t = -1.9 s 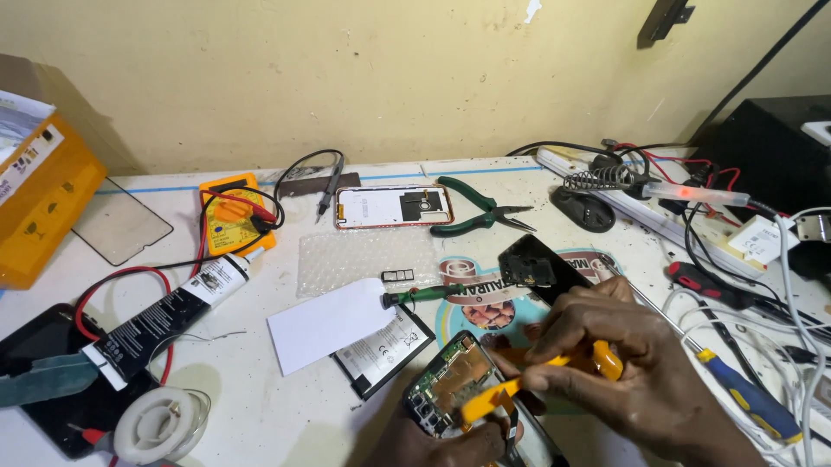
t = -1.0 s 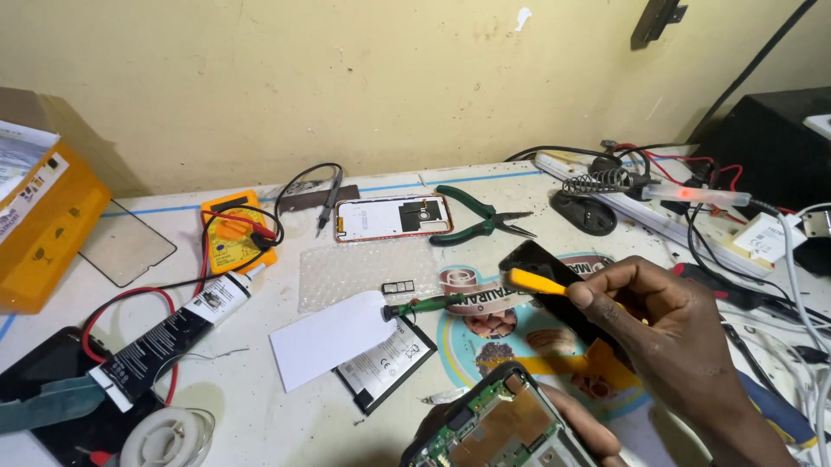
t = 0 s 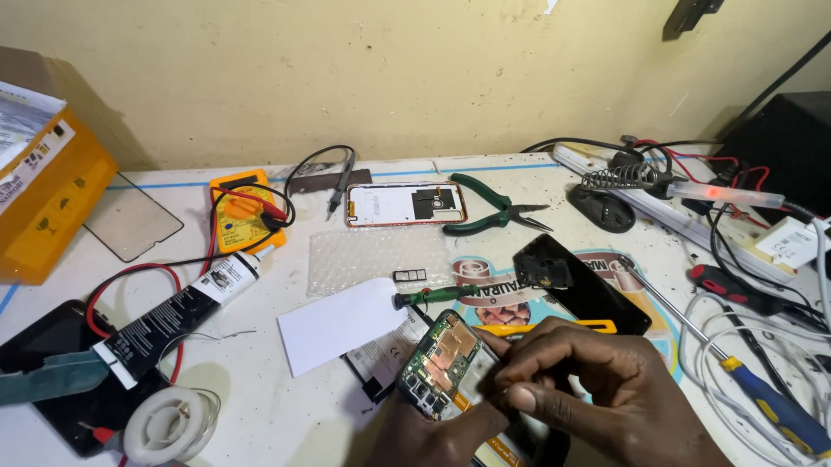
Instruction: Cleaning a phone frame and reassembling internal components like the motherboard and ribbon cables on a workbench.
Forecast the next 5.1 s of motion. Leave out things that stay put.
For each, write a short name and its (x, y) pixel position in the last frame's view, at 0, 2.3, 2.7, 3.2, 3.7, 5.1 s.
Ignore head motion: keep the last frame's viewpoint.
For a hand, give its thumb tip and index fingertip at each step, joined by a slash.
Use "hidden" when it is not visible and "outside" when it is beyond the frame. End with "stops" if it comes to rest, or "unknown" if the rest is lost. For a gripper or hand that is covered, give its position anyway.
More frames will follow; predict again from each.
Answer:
opened smartphone with exposed motherboard: (478, 400) (503, 410) (503, 412) (508, 411) (510, 405) (499, 380)
left hand: (524, 402)/(505, 354) (565, 455)/(585, 392) (563, 455)/(582, 362) (569, 445)/(600, 368) (568, 439)/(586, 386) (519, 405)/(509, 303)
right hand: (509, 403)/(502, 388) (506, 369)/(501, 353) (505, 369)/(497, 354) (514, 368)/(499, 355) (513, 375)/(491, 354) (513, 363)/(491, 330)

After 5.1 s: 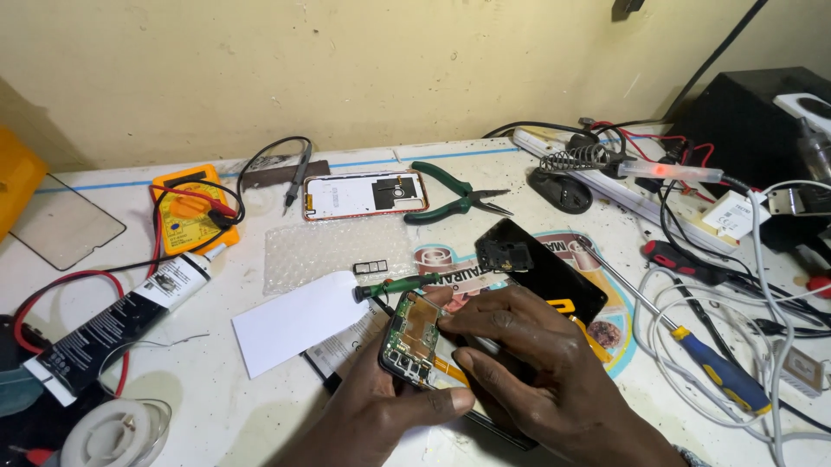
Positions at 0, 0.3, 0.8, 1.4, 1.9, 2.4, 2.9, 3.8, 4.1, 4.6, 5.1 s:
opened smartphone with exposed motherboard: (452, 371) (456, 365) (441, 373) (454, 368) (467, 362) (463, 356) (464, 355) (473, 368) (474, 367) (474, 367) (476, 376)
left hand: (468, 395)/(462, 292) (445, 352)/(455, 299) (402, 350)/(399, 318) (458, 319)/(477, 310) (464, 372)/(466, 314) (465, 376)/(454, 315) (476, 382)/(454, 311) (481, 399)/(452, 310) (477, 397)/(452, 311) (477, 404)/(453, 309) (475, 411)/(465, 321)
right hand: (466, 353)/(444, 321) (470, 337)/(457, 311) (467, 337)/(454, 320) (469, 328)/(471, 322) (471, 330)/(473, 322) (473, 337)/(466, 311) (473, 345)/(466, 313) (478, 340)/(480, 318) (481, 339)/(481, 318) (483, 338)/(479, 318) (491, 342)/(481, 332)

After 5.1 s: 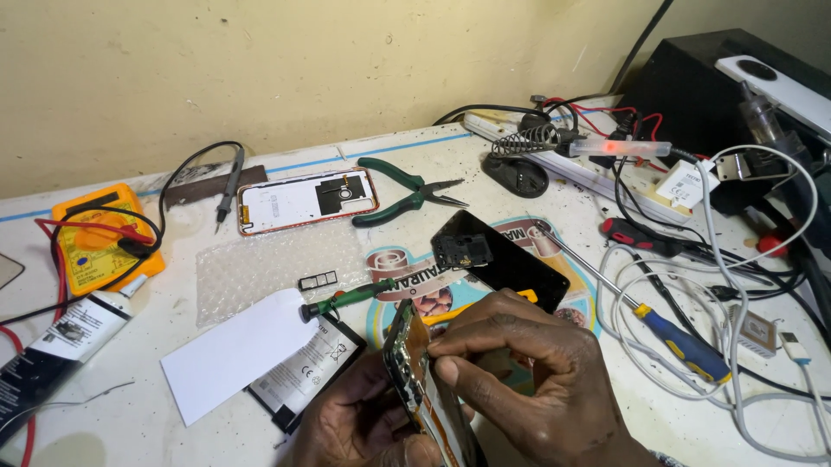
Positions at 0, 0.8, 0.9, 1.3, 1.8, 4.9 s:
opened smartphone with exposed motherboard: (431, 400) (424, 392) (424, 392) (430, 399) (427, 398) (414, 407)
left hand: (432, 439)/(421, 333) (407, 407)/(421, 317) (409, 404)/(421, 317) (414, 418)/(435, 333) (404, 410)/(425, 324) unknown
right hand: (441, 365)/(430, 353) (449, 348)/(429, 335) (449, 349)/(428, 338) (448, 358)/(429, 349) (457, 347)/(441, 338) (473, 359)/(454, 337)

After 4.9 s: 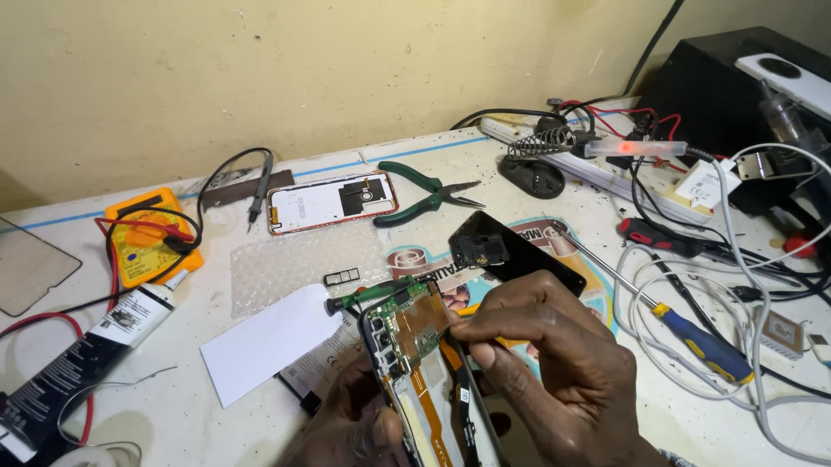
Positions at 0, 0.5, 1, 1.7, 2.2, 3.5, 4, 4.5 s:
opened smartphone with exposed motherboard: (427, 387) (418, 363) (421, 359) (409, 375) (400, 380) (293, 327) (92, 262) (206, 296)
yellow cleaning brush: (470, 310) (470, 310) (470, 310) (470, 310) hidden (447, 336) (410, 362) (410, 362)
right hand: (482, 343)/(464, 324) (449, 392)/(434, 298) (437, 353)/(457, 310) (432, 337)/(461, 321) (423, 337)/(434, 331) (459, 312)/(459, 311) (310, 412)/(352, 334) (345, 362)/(362, 301)

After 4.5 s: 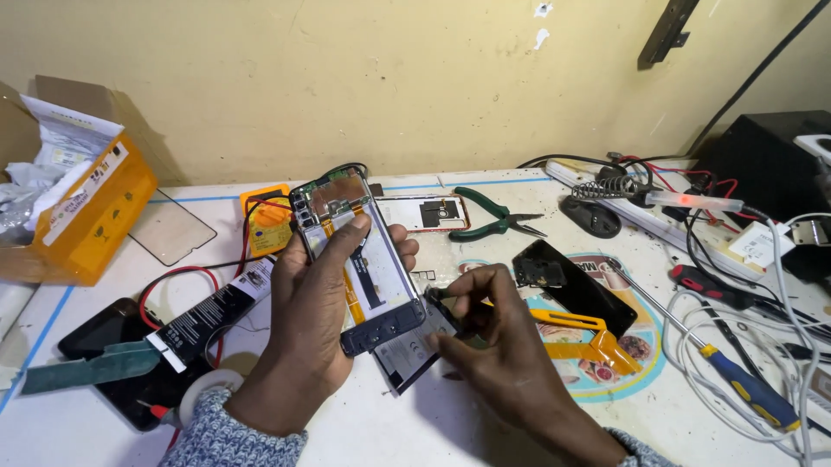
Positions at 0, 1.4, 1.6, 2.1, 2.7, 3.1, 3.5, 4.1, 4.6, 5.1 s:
opened smartphone with exposed motherboard: (357, 262) (436, 342) (430, 334) (408, 324) (412, 324) (415, 325) (413, 320) (422, 324) (429, 327) (450, 339)
phone battery with white label: (415, 348) (561, 303) (599, 274) (458, 339) (426, 348) (426, 346) (423, 341) (430, 342) (431, 342) (450, 355)
left hand: (364, 218)/(352, 193) (458, 306)/(464, 294) (446, 297)/(448, 280) (418, 283)/(418, 270) (400, 283)/(414, 284) (359, 268)/(431, 264) (365, 267)/(433, 260) (386, 275)/(432, 259) (435, 292)/(437, 267) (457, 307)/(463, 274)
right hand: (432, 342)/(452, 294) (557, 276)/(556, 244) (594, 252)/(599, 226) (456, 348)/(461, 305) (433, 392)/(425, 345) (430, 379)/(424, 327) (433, 380)/(426, 318) (441, 395)/(441, 318) (454, 360)/(470, 304) (465, 330)/(490, 321)

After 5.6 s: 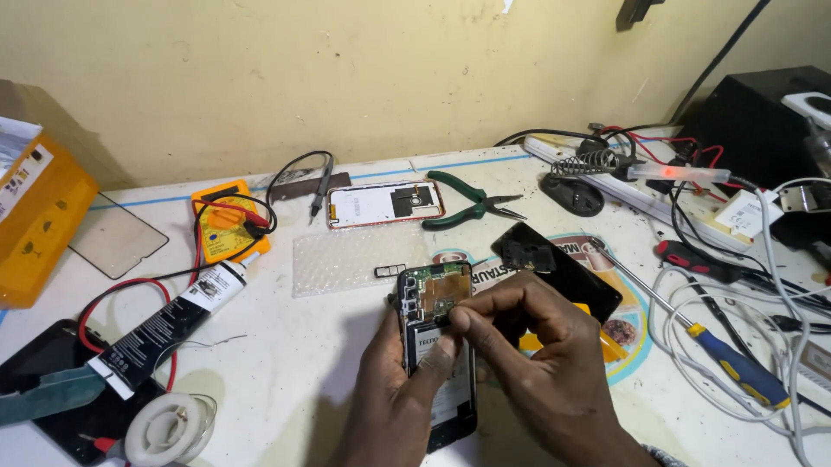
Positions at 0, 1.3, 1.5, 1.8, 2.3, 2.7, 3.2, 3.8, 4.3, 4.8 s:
opened smartphone with exposed motherboard: (438, 353) (441, 354) (442, 355) (443, 360) (439, 357) (449, 361) (419, 344) (398, 318) (420, 318) (433, 336)
yellow cleaning brush: (579, 309) (579, 309) (579, 309) (579, 309) (579, 309) (579, 309) (579, 309) (579, 309) (579, 309) (523, 299)
phone battery with white label: (439, 368) (445, 376) (446, 377) (445, 382) (441, 380) (451, 383) (420, 355) hidden hidden hidden
left hand: (455, 329)/(454, 283) (455, 322)/(468, 288) (457, 324)/(468, 287) (468, 333)/(467, 286) (460, 323)/(467, 282) (470, 325)/(481, 285) (400, 276)/(446, 264) (360, 254)/(409, 273) (451, 321)/(431, 264) (460, 337)/(451, 278)
right hand: (460, 316)/(463, 321) (490, 312)/(490, 305) (490, 312)/(485, 300) (486, 313)/(489, 311) (490, 313)/(486, 308) (486, 311)/(496, 313) (456, 318)/(458, 283) (400, 397)/(408, 325) (464, 338)/(443, 320) (524, 311)/(522, 295)

